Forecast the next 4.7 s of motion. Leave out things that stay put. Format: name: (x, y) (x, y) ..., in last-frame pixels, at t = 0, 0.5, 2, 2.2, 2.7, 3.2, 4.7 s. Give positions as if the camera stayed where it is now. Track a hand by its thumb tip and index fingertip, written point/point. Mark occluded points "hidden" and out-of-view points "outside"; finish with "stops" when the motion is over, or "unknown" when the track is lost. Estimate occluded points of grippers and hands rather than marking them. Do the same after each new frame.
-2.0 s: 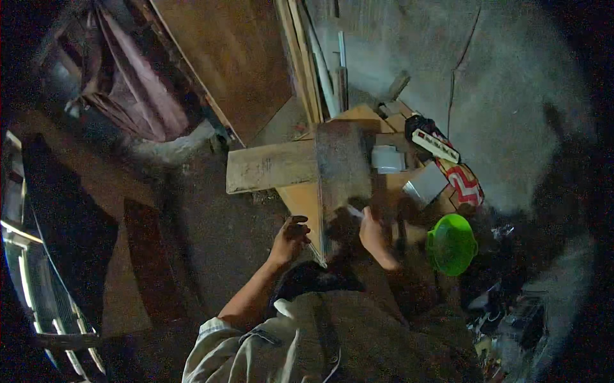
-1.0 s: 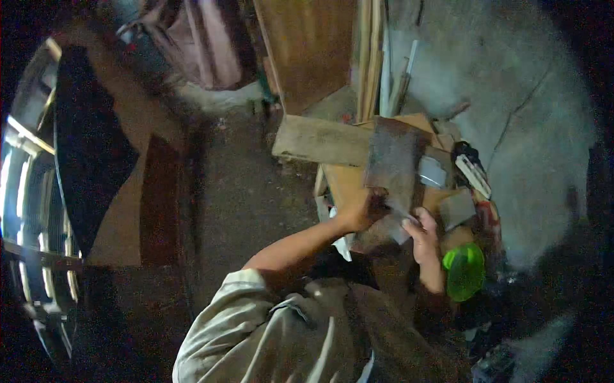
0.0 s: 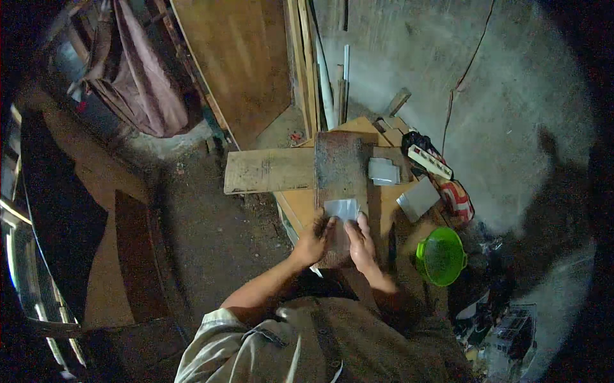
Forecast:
stack of small clear plastic bags: (341, 216) (340, 219) (353, 222) (336, 226) (328, 236) (329, 249) (335, 238)
left hand: (331, 220)/(330, 214) (329, 218)/(324, 209) (307, 232)/(310, 227) (324, 227)/(326, 224) (324, 226)/(329, 227) (322, 243)/(321, 236) (326, 234)/(326, 227)
right hand: (345, 223)/(350, 210) (347, 223)/(351, 213) (353, 227)/(361, 213) (345, 233)/(349, 215) (332, 246)/(332, 228) (346, 244)/(349, 236) (341, 237)/(342, 226)

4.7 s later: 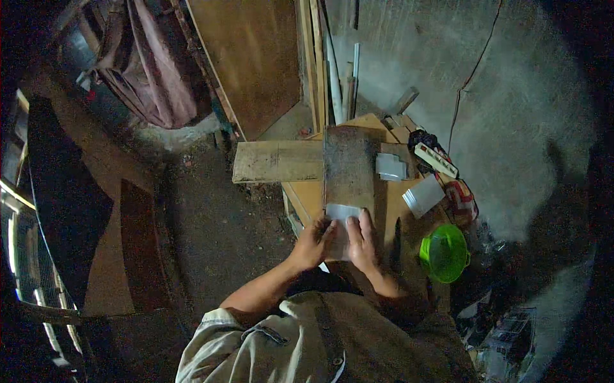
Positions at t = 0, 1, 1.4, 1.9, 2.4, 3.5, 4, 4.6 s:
stack of small clear plastic bags: (342, 227) (326, 225) (330, 229) (330, 228) (337, 227) (338, 217) (338, 219) (335, 229)
left hand: (334, 223)/(334, 216) (320, 211)/(336, 204) (328, 217)/(343, 216) (331, 217)/(346, 215) (330, 224)/(336, 219) (334, 220)/(331, 205) (332, 222)/(332, 214) (323, 213)/(336, 226)
right hand: (349, 226)/(350, 215) (339, 247)/(349, 221) (335, 262)/(313, 212) (335, 255)/(308, 212) (345, 212)/(346, 205) (346, 229)/(343, 208) (345, 225)/(345, 208) (339, 230)/(340, 215)

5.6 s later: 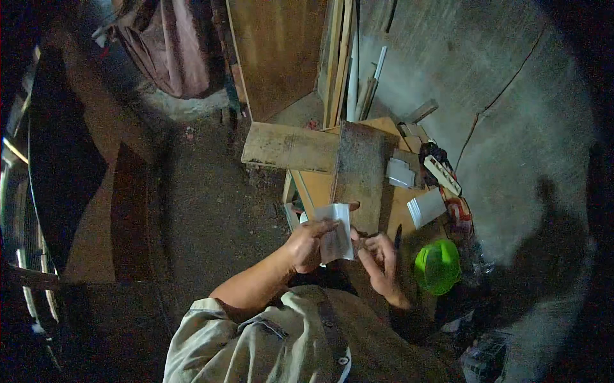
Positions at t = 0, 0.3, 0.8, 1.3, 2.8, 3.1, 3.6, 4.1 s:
stack of small clear plastic bags: (336, 232) (347, 258) (345, 243) (349, 227) (348, 213) (348, 225) (361, 207) hidden
left hand: (335, 222)/(351, 210) (342, 248)/(357, 245) (345, 233)/(362, 230) (346, 218)/(355, 208) (342, 207)/(343, 202) (344, 211)/(348, 209) (324, 198)/(330, 192) (302, 197)/(309, 195)
right hand: (359, 252)/(362, 241) (356, 252)/(362, 214) (349, 262)/(354, 203) (344, 257)/(342, 195) (355, 215)/(358, 206) (356, 219)/(355, 210) (364, 214)/(366, 202) (363, 228)/(364, 213)

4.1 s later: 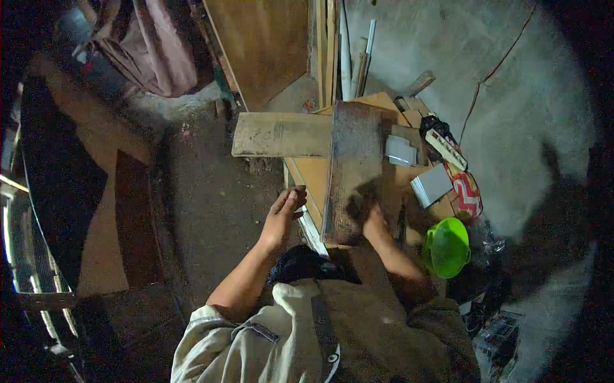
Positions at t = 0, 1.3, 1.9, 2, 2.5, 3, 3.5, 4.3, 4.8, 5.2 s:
stack of small clear plastic bags: hidden (325, 214) (325, 239) (325, 239) (328, 223) (327, 229) (334, 218) (341, 199) stops
left hand: (282, 191)/(291, 186) (319, 192)/(340, 190) (328, 208)/(337, 198) (327, 207)/(339, 196) (325, 206)/(338, 204) (328, 214)/(339, 208) (326, 207)/(331, 211) (345, 234)/(348, 207) (349, 236)/(345, 207) (350, 234)/(344, 207)
right hand: (358, 208)/(357, 192) (333, 237)/(340, 214) (331, 249)/(302, 206) (331, 248)/(303, 206) (336, 227)/(349, 177) (343, 204)/(345, 203) (348, 197)/(350, 197) (349, 185)/(351, 188) (348, 184)/(349, 187) (375, 204)/(376, 202)

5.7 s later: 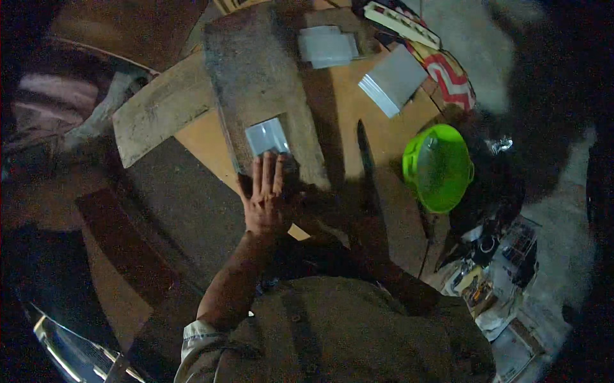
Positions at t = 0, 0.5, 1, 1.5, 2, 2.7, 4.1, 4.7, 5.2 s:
small wooden-handled awl: hidden hidden (350, 201) (275, 142) (269, 139) (271, 138) (271, 138) (277, 137) (281, 133)
right hand: (355, 233)/(356, 219) (417, 223)/(427, 211) (354, 208)/(354, 182) (283, 164)/(277, 142) (282, 165)/(271, 137) (285, 167)/(274, 137) (286, 164)/(276, 133) (290, 145)/(290, 138) (295, 139)/(294, 139)

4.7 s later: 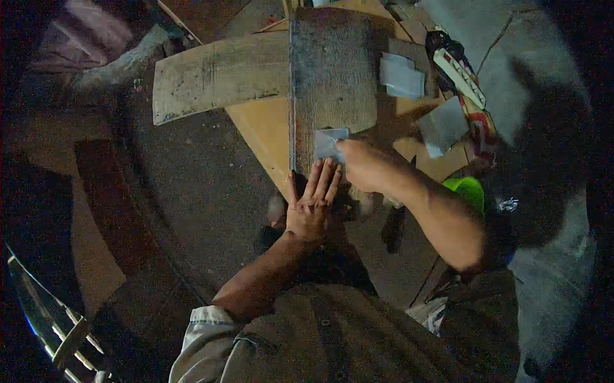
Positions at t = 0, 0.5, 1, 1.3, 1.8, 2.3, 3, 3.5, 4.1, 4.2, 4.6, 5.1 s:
stack of small clear plastic bags: (330, 147) (335, 147) (335, 146) (334, 144) (336, 159) (330, 172) (336, 197) (378, 314) (375, 355) (374, 350) (281, 261) (342, 254)
small wooden-handled awl: (339, 146) (345, 144) (342, 141) (343, 138) (367, 191) (353, 204) (356, 220) (382, 304) (381, 338) (381, 330) (397, 306) (387, 238)
right hand: (351, 158)/(350, 151) (359, 154)/(356, 153) (350, 149)/(349, 151) (351, 145)/(349, 142) (350, 169)/(348, 149) (344, 187)/(343, 163) (354, 225)/(355, 197) (368, 303)/(377, 292) (370, 341)/(380, 331) (369, 336)/(379, 323) (373, 311)/(398, 286) (357, 254)/(364, 231)

